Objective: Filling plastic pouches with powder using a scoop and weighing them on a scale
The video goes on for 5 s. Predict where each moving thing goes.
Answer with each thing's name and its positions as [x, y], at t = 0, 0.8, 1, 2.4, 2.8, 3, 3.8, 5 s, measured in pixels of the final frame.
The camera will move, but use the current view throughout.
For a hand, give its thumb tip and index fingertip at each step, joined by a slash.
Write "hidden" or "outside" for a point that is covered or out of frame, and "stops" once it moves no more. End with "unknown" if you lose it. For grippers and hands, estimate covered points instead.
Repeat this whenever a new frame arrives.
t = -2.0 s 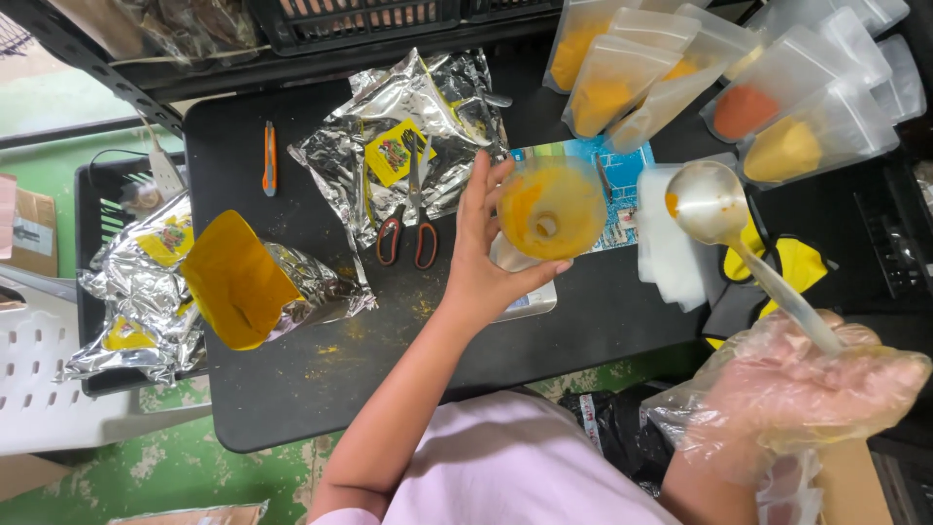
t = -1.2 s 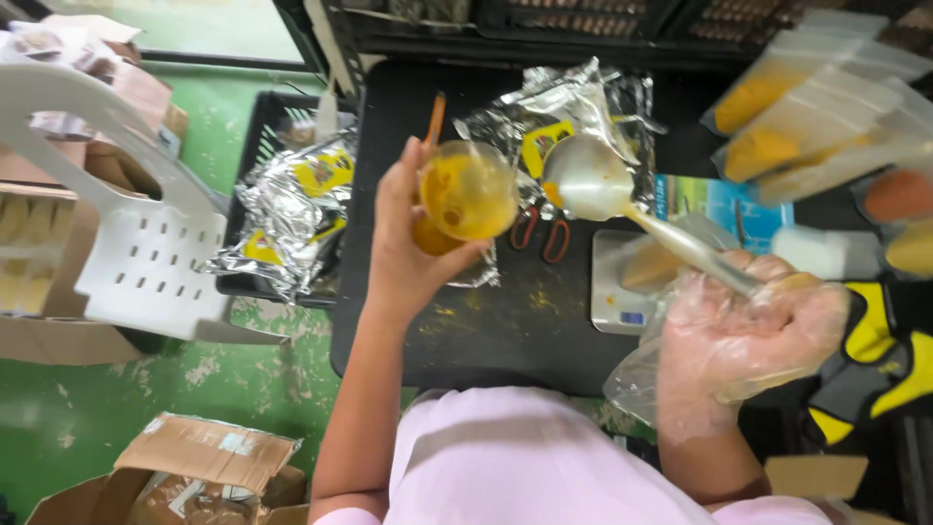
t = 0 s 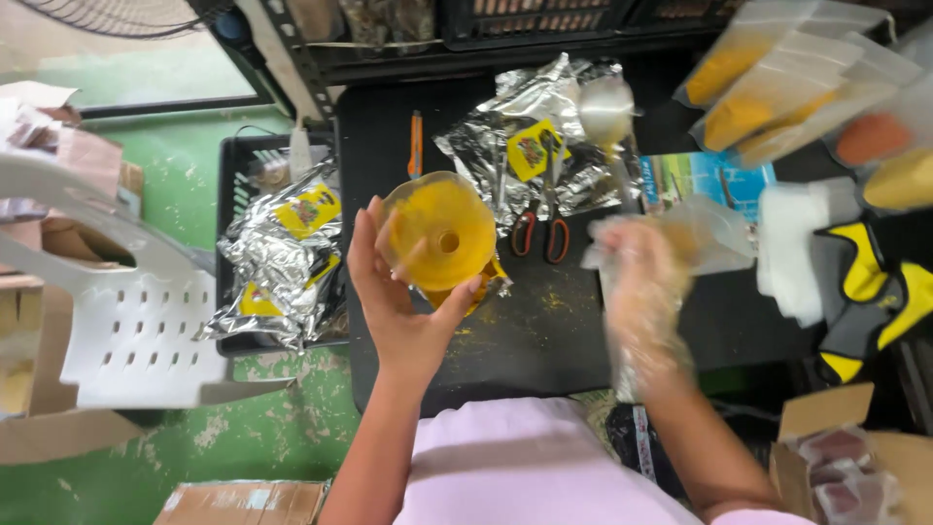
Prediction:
clear plastic funnel stained yellow: [436, 232] [573, 196] [540, 159] [546, 168] stops
large metal spoon: [615, 153] [575, 199] stops
translucent zip pouch: [703, 238] [703, 238] [703, 238] [837, 271] [848, 277] [856, 281] [841, 298] [839, 337]
grey and yellow cloth: [869, 296] [869, 296] [869, 296] [869, 296] [876, 300] [860, 273] [758, 303] [814, 329]
left hand: [479, 282]/[366, 217] [589, 219]/[537, 166] [554, 190]/[514, 138] [811, 300]/[791, 230] [830, 311]/[794, 239] [836, 315]/[792, 239] [805, 275]/[816, 271] [840, 314]/[847, 281]
right hand: [634, 229]/[612, 241] [551, 270]/[560, 255] [582, 310]/[580, 296] [836, 252]/[867, 228] [855, 249]/[856, 258] [924, 228]/[913, 228] [776, 267]/[781, 257] [838, 319]/[828, 289]

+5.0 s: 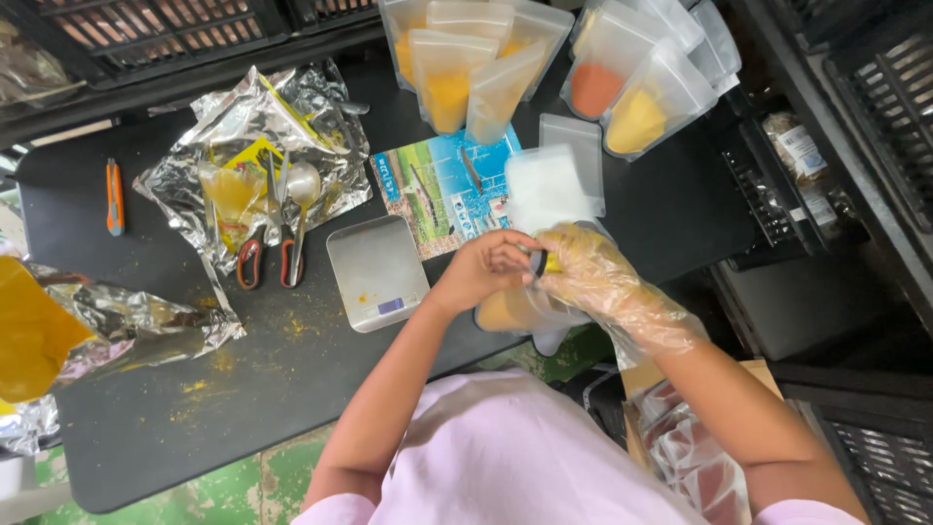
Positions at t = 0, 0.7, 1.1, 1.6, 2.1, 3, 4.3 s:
translucent zip pouch: [513, 306] [514, 247] [509, 248] [502, 252] [494, 258] [481, 217] [445, 119]
grey and yellow cloth: [561, 292] [593, 258] [642, 210] [642, 210] [642, 210] [642, 210] [620, 227]
left hand: [532, 279]/[535, 243] [485, 241]/[482, 224] [503, 259]/[515, 218] [494, 245]/[492, 229] [491, 250]/[486, 246] [476, 191]/[467, 198] [540, 237]/[557, 192]
right hand: [542, 282]/[532, 253] [644, 192]/[634, 160] [520, 255]/[523, 213] [528, 239]/[542, 234] [498, 239]/[515, 240] [501, 194]/[525, 193] [609, 263]/[625, 251]

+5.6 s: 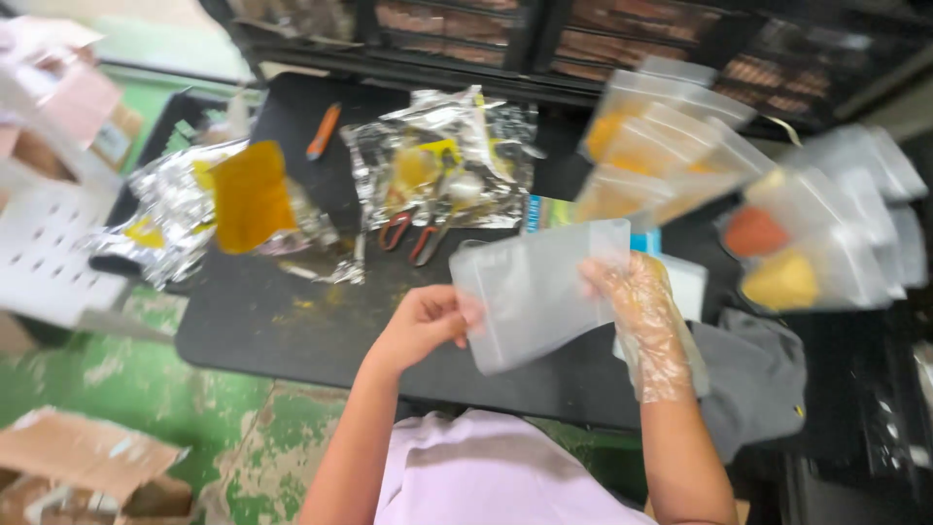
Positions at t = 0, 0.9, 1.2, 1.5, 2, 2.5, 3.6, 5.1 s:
translucent zip pouch: [539, 292] [382, 236] [405, 254] [437, 267] [442, 247] [421, 281] [433, 292] [385, 290]
left hand: [477, 311]/[480, 309] [415, 286]/[398, 293] [415, 280]/[397, 289] [418, 279]/[410, 275] [489, 276]/[479, 276] [457, 364]/[537, 286] [471, 370]/[555, 320] [439, 359]/[486, 296]
right hand: [581, 264]/[584, 277] [418, 272]/[425, 285] [429, 282]/[442, 306] [457, 283]/[472, 300] [476, 311]/[481, 313] [486, 308]/[488, 307] [491, 305]/[489, 301] [388, 277]/[391, 272]

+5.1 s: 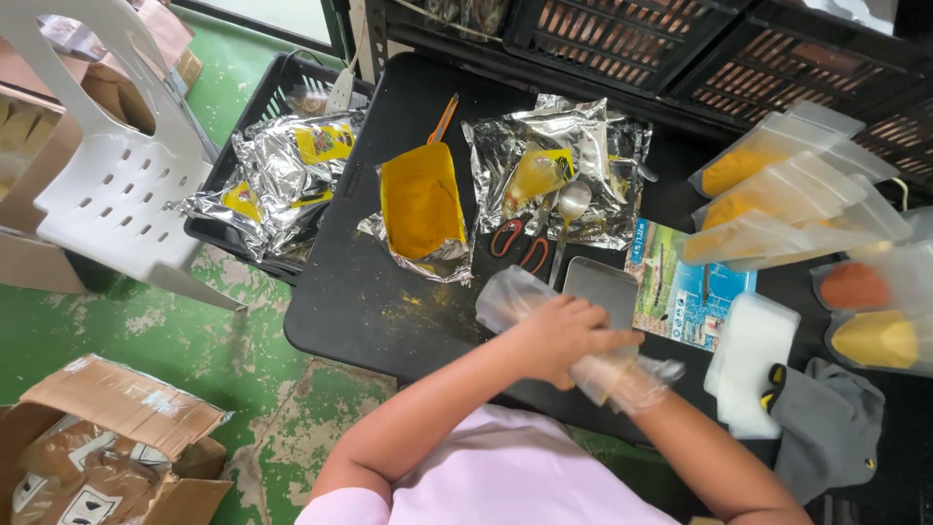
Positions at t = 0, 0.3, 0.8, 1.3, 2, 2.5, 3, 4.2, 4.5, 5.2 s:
clear plastic funnel stained yellow: [532, 176] [532, 176] [532, 176] [543, 170] [573, 288] [550, 258] [504, 273] [488, 302] [400, 295] [364, 202]
large metal spoon: [564, 227] [564, 227] [564, 227] [564, 227] [564, 227] [564, 227] [564, 227] [579, 238] [621, 241] [456, 239]
translucent zip pouch: [532, 314] [527, 309] [513, 307] [491, 319] [527, 325] [526, 308] [512, 338] [500, 362] [422, 354] [356, 271]
left hand: [565, 385]/[635, 335] [565, 367]/[620, 301] [530, 347]/[527, 250] [515, 355]/[495, 262] [550, 360]/[533, 267] [557, 327]/[505, 253] [548, 335]/[482, 285] [534, 362]/[465, 308] [458, 344]/[385, 299] [382, 284]/[352, 213]
right hand: [559, 308]/[551, 300] [562, 309]/[555, 303] [577, 234]/[582, 219] [541, 190]/[543, 190] [583, 332]/[587, 314] [610, 307]/[606, 321] [576, 263]/[573, 259] [604, 248]/[580, 252] [605, 265]/[592, 265] [478, 253]/[470, 261]

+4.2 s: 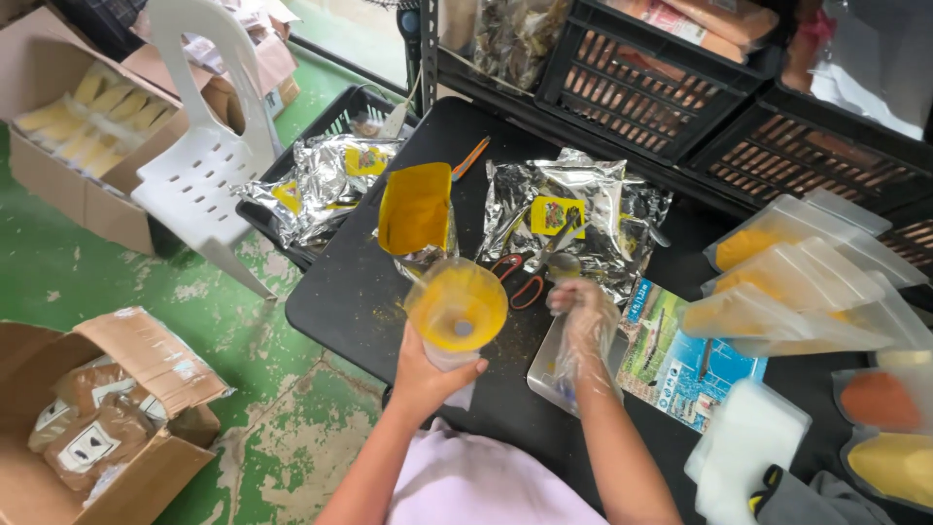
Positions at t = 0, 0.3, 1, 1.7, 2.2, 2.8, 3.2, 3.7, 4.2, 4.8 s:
clear plastic funnel stained yellow: [458, 306] [373, 276] [344, 179] [360, 177] [315, 154] [338, 166] [335, 157] [329, 169] [323, 177] [324, 166]
large metal spoon: [566, 271] [598, 277] [419, 226] [422, 245] [403, 215] [368, 160] [366, 197] [332, 192] [326, 198] [367, 172]
translucent zip pouch: [453, 362] [382, 335] [346, 252] [353, 251] [308, 220] [323, 206] [330, 218] [327, 220] [321, 224] [329, 225]
left hand: [484, 369]/[435, 305] [417, 334]/[362, 279] [363, 266]/[358, 204] [356, 267]/[377, 208] [326, 237]/[325, 166] [334, 236]/[334, 161] [352, 241]/[344, 158] [350, 246]/[341, 161] [348, 247]/[336, 163] [351, 236]/[330, 178]
right hand: [586, 284]/[564, 284] [580, 296]/[567, 295] [442, 246]/[438, 255] [456, 247]/[431, 269] [461, 238]/[423, 256] [444, 186]/[398, 218] [387, 230]/[386, 265] [347, 230]/[358, 252] [335, 254]/[355, 273] [380, 184]/[389, 221]

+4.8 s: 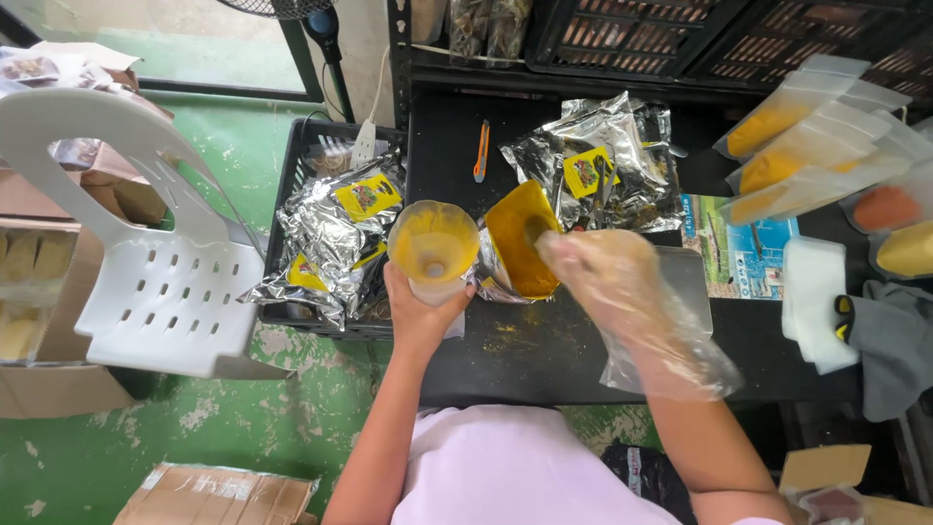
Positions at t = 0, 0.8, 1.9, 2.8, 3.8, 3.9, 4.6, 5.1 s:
clear plastic funnel stained yellow: [434, 245] [470, 249] [440, 260] [504, 240] [499, 264] [497, 268] [493, 269] [424, 251]
large metal spoon: [545, 241] [556, 280] [560, 271] [562, 255] [546, 281] [549, 276] [538, 285] [560, 260]
translucent zip pouch: [440, 296] [471, 302] [422, 303] [472, 286] [473, 301] [473, 307] [465, 304] [421, 298]
left hand: [471, 296]/[412, 249] [498, 308]/[449, 252] [454, 299]/[396, 241] [496, 306]/[458, 225] [511, 313]/[459, 238] [512, 314]/[459, 239] [504, 310]/[456, 237] [451, 296]/[402, 248]
right hand: [560, 245]/[574, 275] [577, 262]/[560, 282] [605, 268]/[595, 298] [623, 238]/[608, 271] [599, 280]/[597, 313] [603, 285]/[600, 319] [594, 296]/[594, 330] [575, 278]/[578, 311]

